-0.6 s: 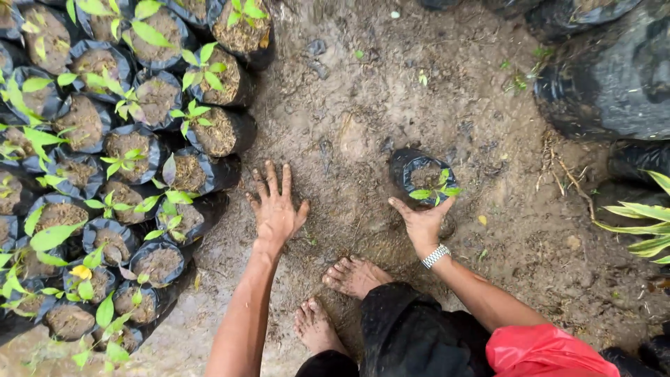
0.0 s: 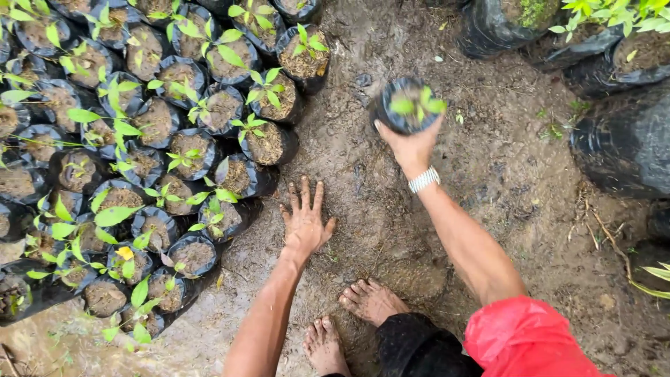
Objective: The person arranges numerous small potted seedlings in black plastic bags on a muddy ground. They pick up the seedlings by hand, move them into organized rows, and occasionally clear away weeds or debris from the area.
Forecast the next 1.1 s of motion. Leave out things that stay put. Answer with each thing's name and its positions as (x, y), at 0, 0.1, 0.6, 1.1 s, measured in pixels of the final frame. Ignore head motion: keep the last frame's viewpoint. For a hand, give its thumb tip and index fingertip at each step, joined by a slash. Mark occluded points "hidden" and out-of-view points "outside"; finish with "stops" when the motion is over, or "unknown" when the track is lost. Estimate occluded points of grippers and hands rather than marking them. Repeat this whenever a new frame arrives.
seedling in black plastic bag: (407, 107) (387, 60) (332, 25) (332, 25)
left hand: (333, 222)/(321, 186) (335, 220)/(321, 184) (333, 221)/(317, 184) (318, 266)/(313, 243)
right hand: (378, 127)/(431, 101) (358, 86)/(412, 57) (345, 60)/(356, 48) (326, 235)/(318, 213)

